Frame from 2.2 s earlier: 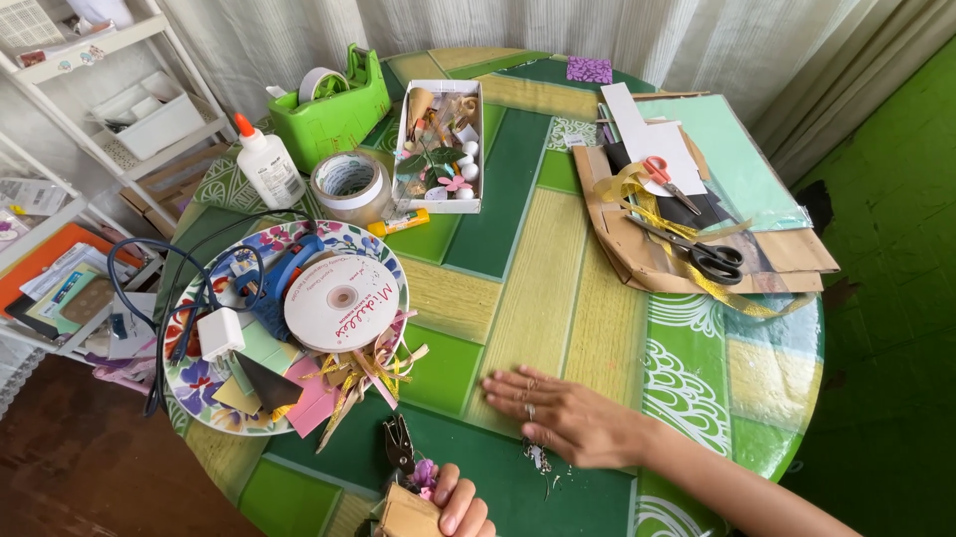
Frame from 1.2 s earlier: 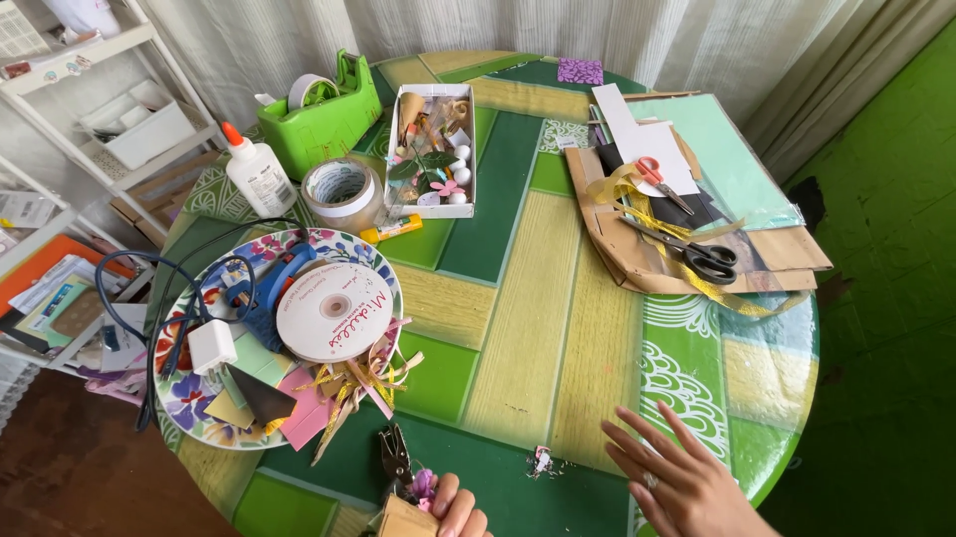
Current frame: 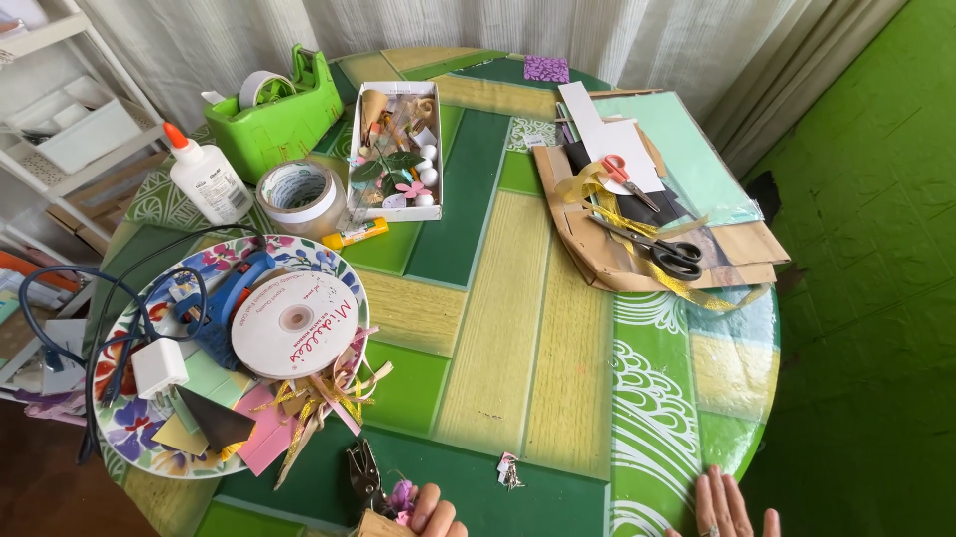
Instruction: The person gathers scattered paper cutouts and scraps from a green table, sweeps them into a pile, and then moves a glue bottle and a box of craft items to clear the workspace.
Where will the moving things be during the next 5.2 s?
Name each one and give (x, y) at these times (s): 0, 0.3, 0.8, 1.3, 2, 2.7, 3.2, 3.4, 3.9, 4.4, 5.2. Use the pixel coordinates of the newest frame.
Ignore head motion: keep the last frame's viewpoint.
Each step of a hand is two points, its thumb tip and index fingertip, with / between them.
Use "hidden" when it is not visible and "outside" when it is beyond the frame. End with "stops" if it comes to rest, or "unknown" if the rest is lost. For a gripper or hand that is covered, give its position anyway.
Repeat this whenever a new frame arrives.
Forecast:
bunch of brown and purple paper cutouts: (388, 518) (391, 513) (392, 514) (397, 511) (398, 505) (400, 504) (391, 508) (393, 507) (394, 507) (393, 502) (395, 489)
left hand: (401, 509)/(411, 525) (399, 504)/(406, 512) (405, 512)/(413, 522) (404, 502)/(417, 509) (415, 485)/(422, 512) (422, 474)/(424, 511) (400, 482)/(414, 515) (406, 483)/(415, 514) (411, 499)/(417, 514) (393, 482)/(414, 511) (402, 479)/(410, 499)
right hand: (662, 528)/(690, 474) (681, 523)/(686, 472) (703, 487)/(702, 469) (701, 486)/(699, 475) (709, 492)/(703, 465) (701, 480)/(703, 483) (721, 473)/(708, 456) (713, 487)/(701, 467) (696, 479)/(706, 488) (705, 421)/(686, 396) (653, 372)/(663, 369)

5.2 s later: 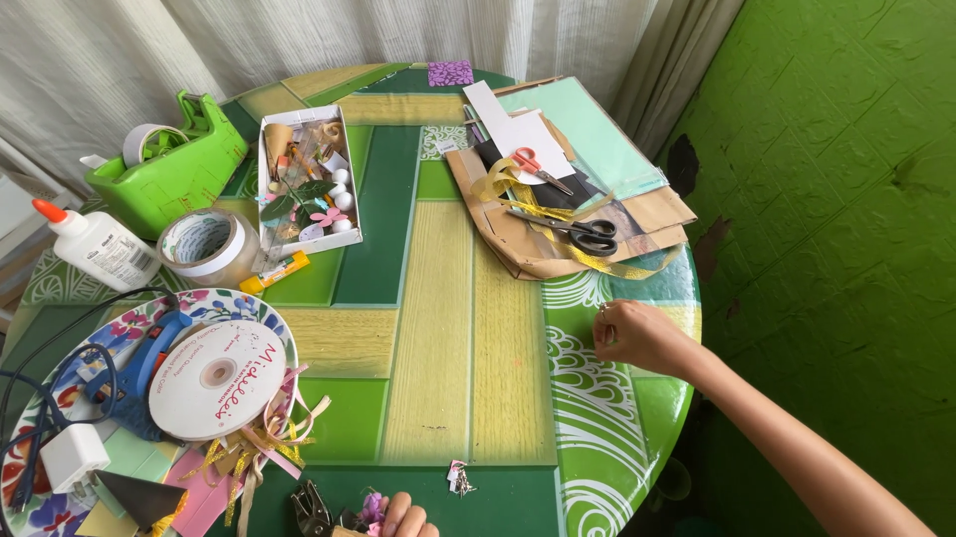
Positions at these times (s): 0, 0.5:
left hand: (370, 511)/(381, 530) (344, 510)/(370, 529)
right hand: (595, 353)/(605, 348) (614, 379)/(615, 381)

